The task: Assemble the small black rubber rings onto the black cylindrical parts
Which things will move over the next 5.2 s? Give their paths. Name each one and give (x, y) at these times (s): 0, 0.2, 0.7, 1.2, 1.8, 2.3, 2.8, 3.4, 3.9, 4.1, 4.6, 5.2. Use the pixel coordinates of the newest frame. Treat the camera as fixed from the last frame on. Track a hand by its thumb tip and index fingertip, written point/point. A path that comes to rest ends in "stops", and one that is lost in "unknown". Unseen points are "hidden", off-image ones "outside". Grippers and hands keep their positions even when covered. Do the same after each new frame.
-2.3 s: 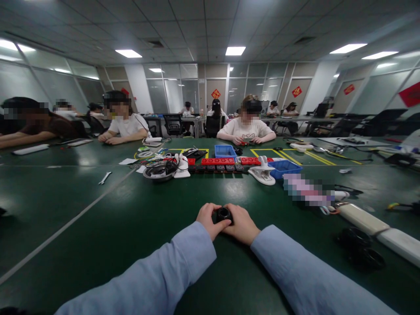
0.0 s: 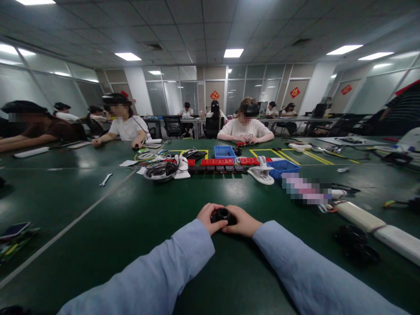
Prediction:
right hand: (224, 232)/(220, 216) (227, 231)/(221, 219) (222, 222)/(225, 214) (227, 230)/(220, 218) (220, 223)/(223, 213) (227, 229)/(222, 220) (222, 229)/(218, 210) (226, 228)/(224, 218) (222, 229)/(217, 209) (226, 227)/(219, 216) (222, 223)/(225, 214) (225, 227)/(220, 216)

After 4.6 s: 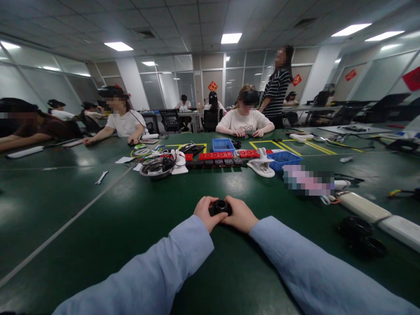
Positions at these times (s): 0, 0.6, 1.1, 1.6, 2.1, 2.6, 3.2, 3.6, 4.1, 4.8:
left hand: (224, 214)/(219, 202) (223, 217)/(221, 203) (224, 216)/(221, 203) (224, 219)/(221, 204) (223, 215)/(220, 202) (224, 218)/(221, 203) (221, 216)/(220, 203) (224, 223)/(223, 207) (223, 216)/(219, 203) (223, 222)/(222, 206)
right hand: (221, 218)/(224, 208) (224, 222)/(218, 212) (219, 224)/(218, 206) (225, 225)/(221, 213) (218, 221)/(221, 207) (226, 225)/(220, 214) (219, 222)/(214, 203) (226, 230)/(215, 214) (219, 219)/(223, 210) (227, 228)/(219, 216)

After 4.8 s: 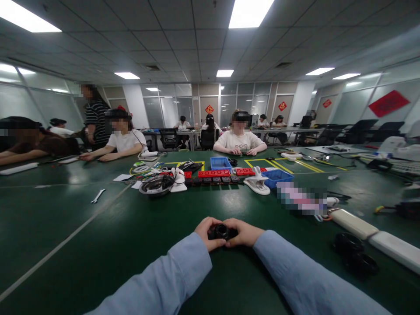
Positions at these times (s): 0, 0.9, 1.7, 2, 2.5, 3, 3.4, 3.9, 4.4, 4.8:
left hand: (223, 242)/(221, 225) (222, 239)/(222, 222) (224, 240)/(222, 222) (224, 240)/(222, 223) (223, 235)/(220, 221) (224, 240)/(222, 224) (223, 235)/(219, 222) (219, 227)/(210, 209) (210, 223)/(204, 228) (219, 244)/(215, 223)
right hand: (227, 248)/(219, 236) (227, 245)/(218, 232) (224, 245)/(217, 232) (224, 244)/(221, 234) (217, 244)/(219, 227) (223, 246)/(220, 233) (219, 238)/(224, 229) (225, 225)/(223, 209) (234, 222)/(233, 217) (222, 234)/(219, 215)

